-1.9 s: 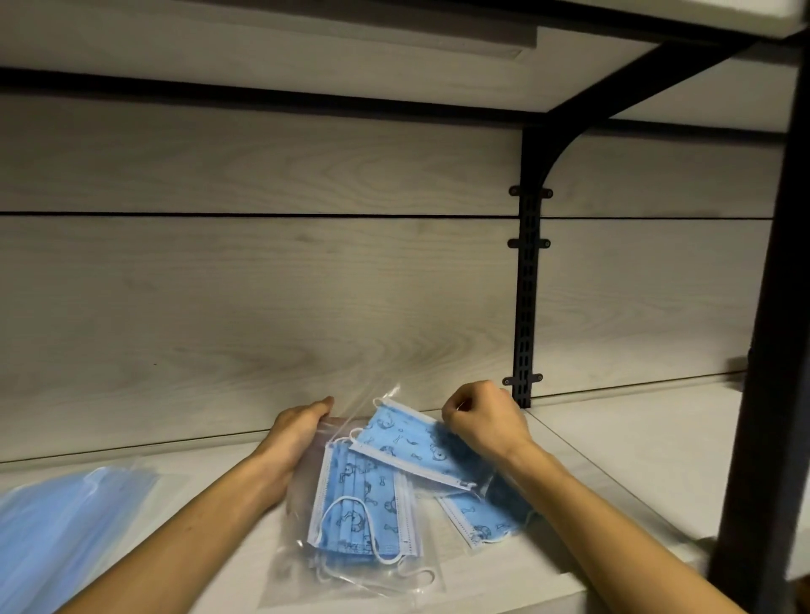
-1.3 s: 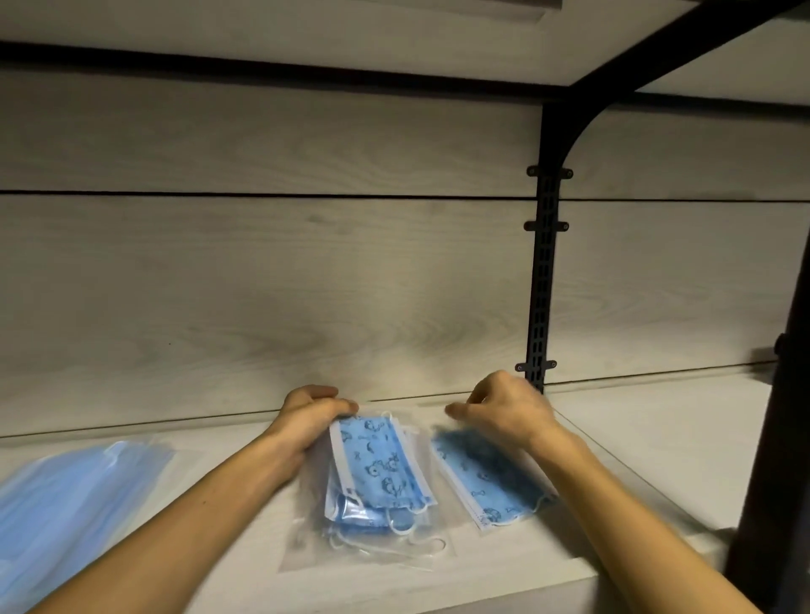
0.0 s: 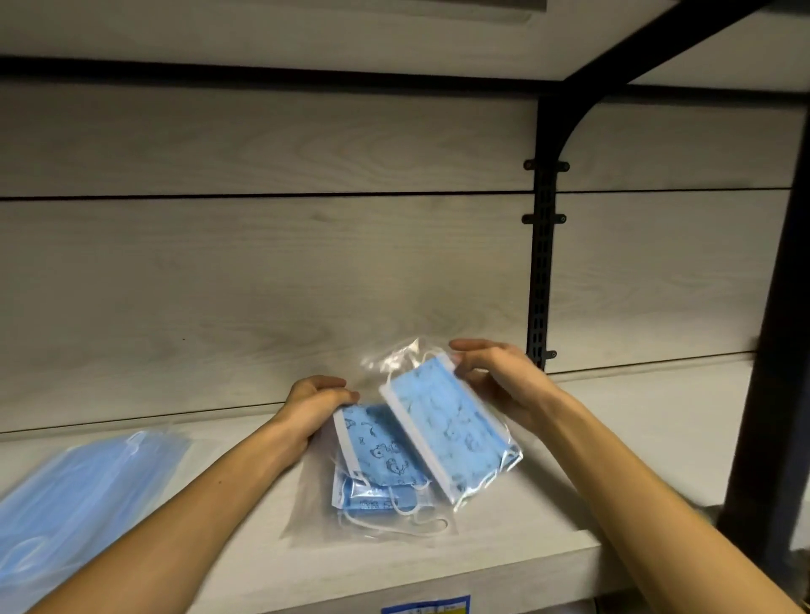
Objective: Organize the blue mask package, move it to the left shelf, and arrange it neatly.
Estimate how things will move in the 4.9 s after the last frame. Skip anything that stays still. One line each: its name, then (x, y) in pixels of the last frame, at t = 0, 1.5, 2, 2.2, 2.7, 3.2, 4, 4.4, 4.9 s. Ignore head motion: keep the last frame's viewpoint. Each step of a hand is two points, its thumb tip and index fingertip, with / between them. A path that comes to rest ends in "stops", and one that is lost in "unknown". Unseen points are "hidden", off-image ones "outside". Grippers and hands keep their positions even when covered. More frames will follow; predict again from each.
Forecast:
stack of bagged blue cartoon-print masks: (376, 471) (401, 457) (395, 383) (404, 356) (385, 385) (383, 395) (375, 379) (379, 361) (372, 397)
left hand: (360, 397)/(348, 386) (364, 402)/(359, 388) (360, 325)/(371, 333) (390, 357)/(379, 336) (373, 355)/(354, 335) (371, 367)/(355, 355) (367, 382)/(350, 350) (339, 358)/(306, 332) (343, 386)/(326, 361)
right hand: (456, 375)/(444, 354) (410, 400)/(420, 384) (418, 375)/(419, 364) (426, 354)/(428, 331) (415, 386)/(414, 351) (405, 378)/(417, 348) (361, 328)/(383, 258) (400, 331)/(416, 329) (410, 404)/(416, 392)

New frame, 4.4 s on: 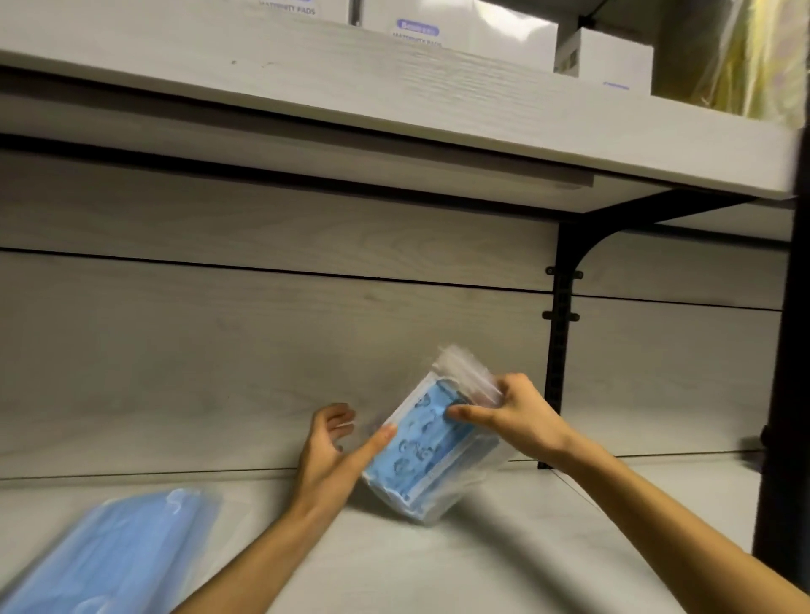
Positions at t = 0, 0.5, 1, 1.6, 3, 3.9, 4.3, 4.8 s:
stack of bagged blue cartoon-print masks: (428, 439) (412, 472) (416, 468) (415, 472) (412, 481) (430, 503) (423, 476) (409, 465)
left hand: (398, 434)/(355, 403) (388, 459)/(370, 433) (377, 461)/(365, 431) (387, 467)/(372, 450) (390, 478)/(385, 466) (348, 416)/(375, 460) (383, 438)/(395, 476) (385, 444)/(376, 423)
right hand: (449, 412)/(460, 410) (449, 482)/(450, 470) (462, 485)/(471, 463) (471, 491)/(477, 454) (467, 500)/(468, 479) (453, 479)/(456, 484) (447, 466)/(448, 464) (418, 493)/(434, 480)

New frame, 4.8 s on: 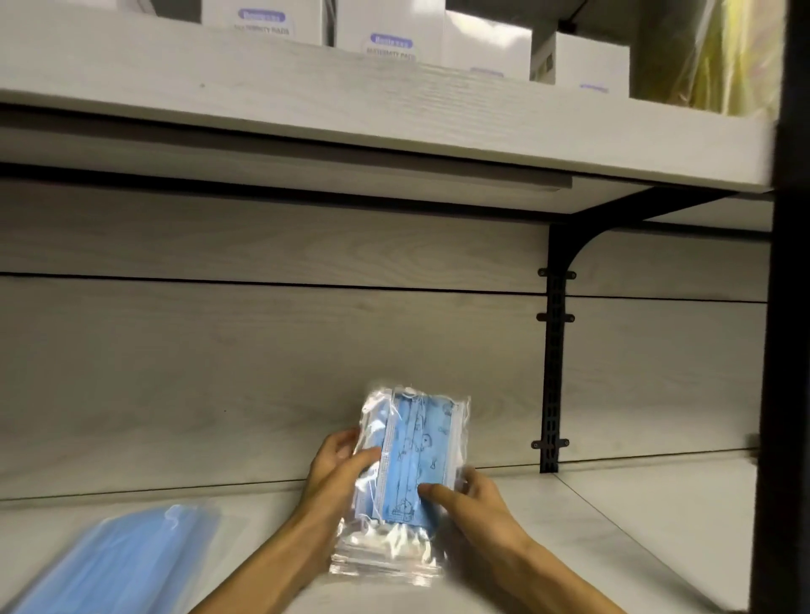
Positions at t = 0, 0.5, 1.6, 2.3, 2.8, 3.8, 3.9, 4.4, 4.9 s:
stack of bagged blue cartoon-print masks: (405, 475) (401, 450) (396, 536) (399, 546) (400, 548) (402, 565) (404, 569) (399, 569) (403, 563)
left hand: (379, 453)/(370, 433) (401, 461)/(378, 423) (382, 498)/(375, 505) (368, 453)/(354, 469) (356, 490)/(347, 457) (366, 494)/(370, 493) (367, 495)/(369, 497) (342, 479)/(323, 486) (377, 513)/(379, 528)
right hand: (414, 503)/(432, 488) (421, 471)/(425, 447) (423, 513)/(433, 523) (420, 471)/(435, 468) (427, 484)/(447, 463) (421, 501)/(426, 482) (420, 502)/(425, 482) (435, 478)/(452, 471) (436, 549)/(440, 565)

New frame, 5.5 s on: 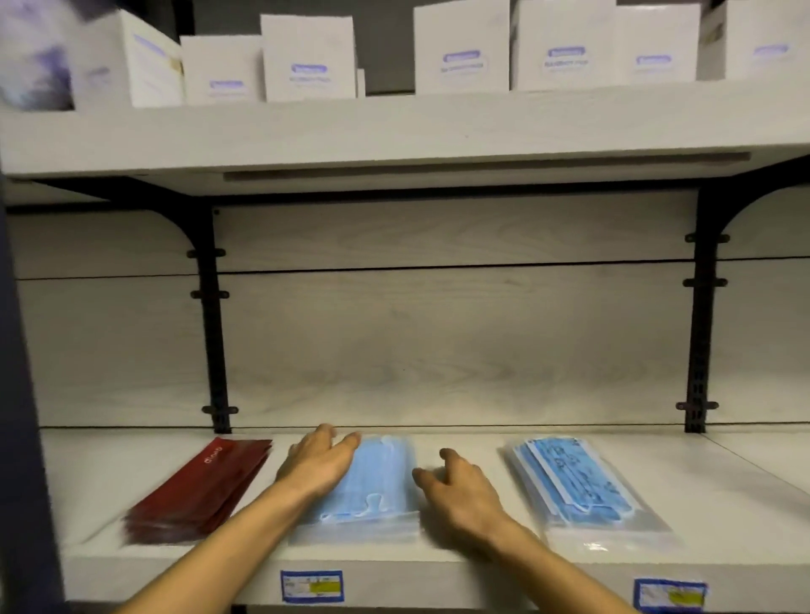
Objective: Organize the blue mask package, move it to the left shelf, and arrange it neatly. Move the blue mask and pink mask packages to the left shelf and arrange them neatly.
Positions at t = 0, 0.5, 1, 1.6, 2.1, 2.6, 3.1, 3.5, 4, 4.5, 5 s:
stack of bagged plain blue masks: (364, 485) (373, 486) (383, 486) (375, 485) stops
stack of dark red packets: (202, 489) (202, 489) (202, 489) (202, 489) (202, 489) (220, 485) (228, 480) (227, 484) (245, 479) stops
left hand: (359, 429)/(339, 432) (347, 441)/(332, 438) (354, 442)/(340, 435) (341, 465)/(338, 473) (288, 449)/(290, 447) (179, 476)/(168, 468) (170, 497)/(183, 483) (157, 500)/(144, 460) outside/(76, 594) outside outside
right hand: (420, 464)/(439, 456) (397, 434)/(407, 463) (405, 439)/(422, 439) (409, 486)/(427, 490) (375, 476)/(395, 441) (200, 489)/(234, 494) (196, 505)/(208, 521) (189, 498)/(206, 522) outside/(192, 586) outside outside

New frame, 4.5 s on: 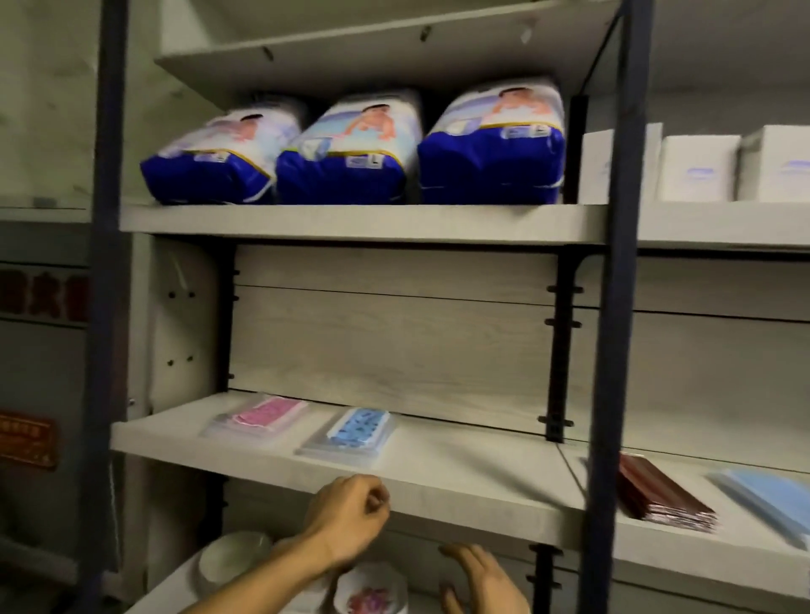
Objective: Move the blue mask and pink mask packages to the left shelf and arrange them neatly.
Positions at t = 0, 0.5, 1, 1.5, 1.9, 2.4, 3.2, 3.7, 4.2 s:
stack of bagged blue masks with dark print: (353, 433) (353, 433) (361, 435) (440, 446) (474, 454) stops
stack of bagged pink masks: (262, 415) (262, 415) (262, 415) (262, 415) (262, 415) (262, 415) (277, 425) (339, 434) (368, 441)
left hand: (388, 504)/(390, 504) (332, 419)/(327, 420) (350, 419)/(340, 419) (427, 429)/(420, 429) (450, 432)/(446, 433) (313, 394)/(308, 397) (256, 417)/(252, 415) (309, 423)/(303, 419) (328, 436)/(333, 435)
right hand: (437, 569)/(434, 522) (394, 456)/(408, 437) (373, 424)/(389, 432) (453, 437)/(467, 444) (487, 438)/(506, 450) (328, 415)/(347, 415) (281, 416)/(296, 418) (341, 428)/(354, 434) (364, 434)/(382, 442)

